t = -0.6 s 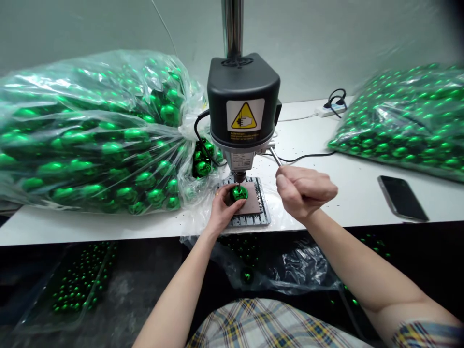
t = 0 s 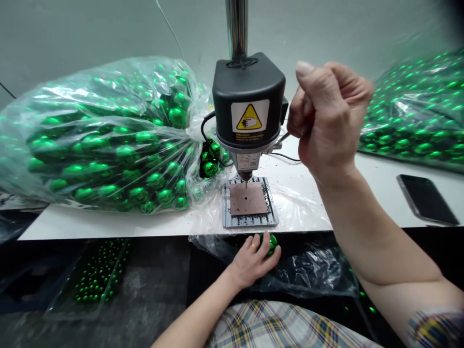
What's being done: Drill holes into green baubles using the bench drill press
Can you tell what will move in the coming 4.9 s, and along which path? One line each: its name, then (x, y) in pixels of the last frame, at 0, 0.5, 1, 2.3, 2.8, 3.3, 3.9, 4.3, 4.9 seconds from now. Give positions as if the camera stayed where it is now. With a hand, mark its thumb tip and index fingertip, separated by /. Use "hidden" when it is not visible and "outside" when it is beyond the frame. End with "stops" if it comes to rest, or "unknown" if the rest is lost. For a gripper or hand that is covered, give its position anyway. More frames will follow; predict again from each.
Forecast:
shiny green bauble: hidden (208, 169) (207, 178) (243, 191) (246, 194) (247, 194) (247, 193) (247, 193) (242, 193)
drill press lever with red knob: (287, 134) (286, 135) (287, 134) (290, 133) (288, 133) (286, 143) (286, 156) (285, 160) (287, 123)
left hand: (269, 255)/(281, 247) (222, 183)/(223, 173) (216, 180)/(207, 171) (247, 199)/(240, 183) (250, 198)/(245, 184) (251, 198)/(244, 185) (252, 199)/(244, 185) (252, 199)/(244, 185) (250, 197)/(237, 190)
right hand: (296, 68)/(313, 115) (298, 72)/(309, 120) (301, 68)/(312, 120) (305, 63)/(311, 116) (305, 62)/(312, 115) (301, 94)/(306, 148) (286, 173)/(315, 194) (279, 184)/(312, 203) (277, 52)/(300, 84)

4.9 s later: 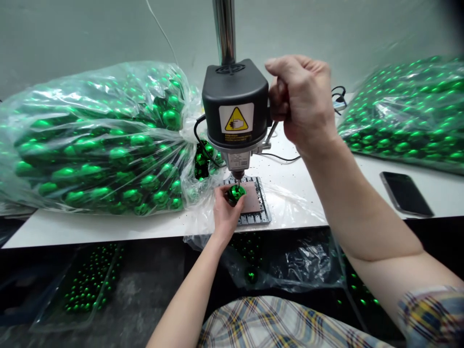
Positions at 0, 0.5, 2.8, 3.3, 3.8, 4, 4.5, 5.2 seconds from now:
shiny green bauble: (236, 193) (260, 241) hidden hidden hidden hidden hidden hidden
drill press lever with red knob: (274, 126) (273, 126) (281, 119) stops
clear plastic collection bag: (267, 259) (267, 259) (271, 261) (285, 303) (291, 332) (277, 295) (265, 270) (265, 270)
left hand: (244, 197)/(231, 190) (259, 250)/(264, 242) (254, 319)/(249, 278) (198, 324)/(211, 318) outside outside/(241, 322) (217, 275)/(223, 252) (201, 171)/(203, 167)
right hand: (261, 62)/(283, 91) (264, 68)/(283, 90) (283, 280)/(278, 266) (400, 312)/(365, 313) outside/(340, 313) (342, 340)/(312, 291) (309, 304)/(279, 266) (322, 96)/(330, 71)

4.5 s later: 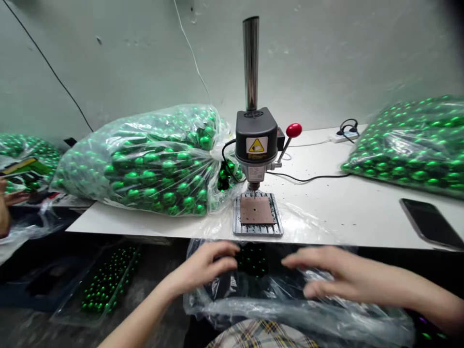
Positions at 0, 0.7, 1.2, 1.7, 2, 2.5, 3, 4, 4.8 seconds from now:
shiny green bauble: hidden hidden (241, 199) (243, 197) (250, 196) (250, 193) (258, 194) (255, 198) (250, 197)
drill press lever with red knob: (286, 147) (286, 147) (285, 145) (285, 145) (286, 144) (286, 143) (285, 145) (280, 159) (281, 160)
left hand: (233, 265)/(238, 250) (223, 182)/(225, 179) (239, 202)/(240, 200) (246, 203)/(240, 200) (251, 207)/(247, 194) (252, 204)/(247, 194) (260, 209)/(255, 196) (263, 212)/(254, 200) (251, 206)/(243, 197)
right hand: (313, 296)/(288, 264) (313, 131)/(318, 117) (287, 116)/(283, 120) (281, 118)/(279, 128) (282, 120)/(280, 127) (292, 99)/(281, 128) (292, 98)/(279, 126) (289, 120)/(296, 156) (287, 124)/(293, 157)

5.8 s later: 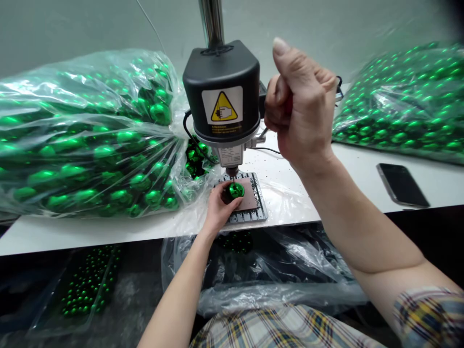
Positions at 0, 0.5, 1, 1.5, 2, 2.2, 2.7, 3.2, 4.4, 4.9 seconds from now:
shiny green bauble: (235, 192) (236, 192) (236, 191) (236, 192) (238, 213) (251, 252) (240, 262) stops
shiny green bauble: hidden hidden hidden hidden hidden hidden hidden (201, 185) (218, 190) (227, 188)
drill press lever with red knob: (266, 130) (263, 134) (264, 144) (266, 150) (266, 124) stops
left hand: (241, 197)/(232, 182) (242, 198)/(233, 182) (242, 198)/(232, 182) (242, 198)/(233, 182) (247, 218)/(238, 205) (250, 233)/(245, 214) (192, 167)/(195, 164) (212, 190)/(202, 174) (225, 192)/(215, 182) (233, 191)/(227, 181)
right hand: (270, 24)/(286, 105) (276, 60)/(288, 126) (272, 143)/(292, 175) (265, 176)/(290, 191) (269, 31)/(281, 96) (273, 31)/(284, 96) (275, 34)/(282, 95) (278, 20)/(284, 95) (281, 20)/(288, 95) (277, 23)/(289, 94)

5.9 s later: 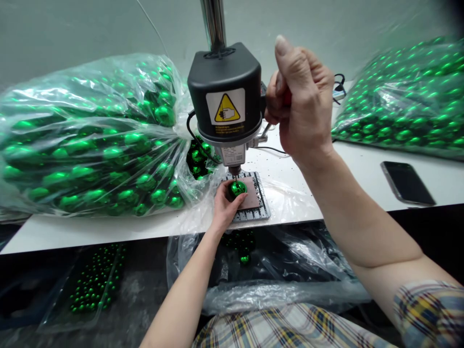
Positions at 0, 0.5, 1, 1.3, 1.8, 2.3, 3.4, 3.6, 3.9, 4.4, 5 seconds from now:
shiny green bauble: (237, 189) (237, 190) (237, 190) (238, 191) (254, 264) stops
shiny green bauble: hidden hidden hidden hidden hidden hidden (224, 192) (227, 190) (228, 190) (230, 185) (238, 189)
drill press lever with red knob: (269, 126) (266, 140) (269, 150) (268, 134) (267, 124) stops
left hand: (247, 194)/(236, 182) (246, 194)/(236, 182) (246, 194)/(235, 182) (245, 193)/(234, 182) (226, 207)/(227, 197) (206, 185)/(207, 178) (232, 197)/(229, 185) (234, 199)/(238, 192) (233, 194)/(228, 181) (234, 188)/(225, 178) (244, 197)/(234, 181)
right hand: (277, 27)/(289, 94) (278, 104)/(288, 153) (267, 171)/(291, 188) (274, 84)/(285, 133) (282, 13)/(283, 93) (282, 17)/(284, 94) (296, 12)/(288, 93) (293, 15)/(289, 94) (294, 18)/(289, 92) (298, 14)/(290, 91) (277, 24)/(288, 92)

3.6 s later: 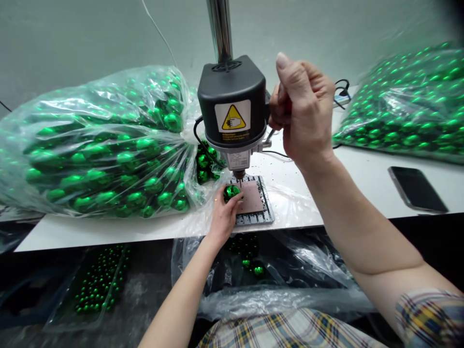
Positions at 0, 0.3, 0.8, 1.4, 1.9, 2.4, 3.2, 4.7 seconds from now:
shiny green bauble: (232, 193) (233, 193) (235, 188) (243, 192) (243, 193) (242, 194) (263, 274) (263, 274)
drill press lever with red knob: (273, 131) (274, 132) (275, 131) (273, 130) (270, 147) (272, 156) (270, 132) (273, 131)
left hand: (238, 202)/(242, 195) (237, 197)/(233, 185) (238, 192)/(229, 181) (248, 201)/(239, 185) (248, 201)/(238, 185) (248, 201)/(238, 186) (220, 190)/(224, 185) (230, 196)/(223, 189)
right hand: (296, 36)/(293, 103) (297, 38)/(293, 101) (300, 36)/(293, 100) (281, 44)/(292, 101) (282, 133)/(293, 172) (273, 173)/(294, 192) (280, 47)/(289, 104) (283, 50)/(291, 100)

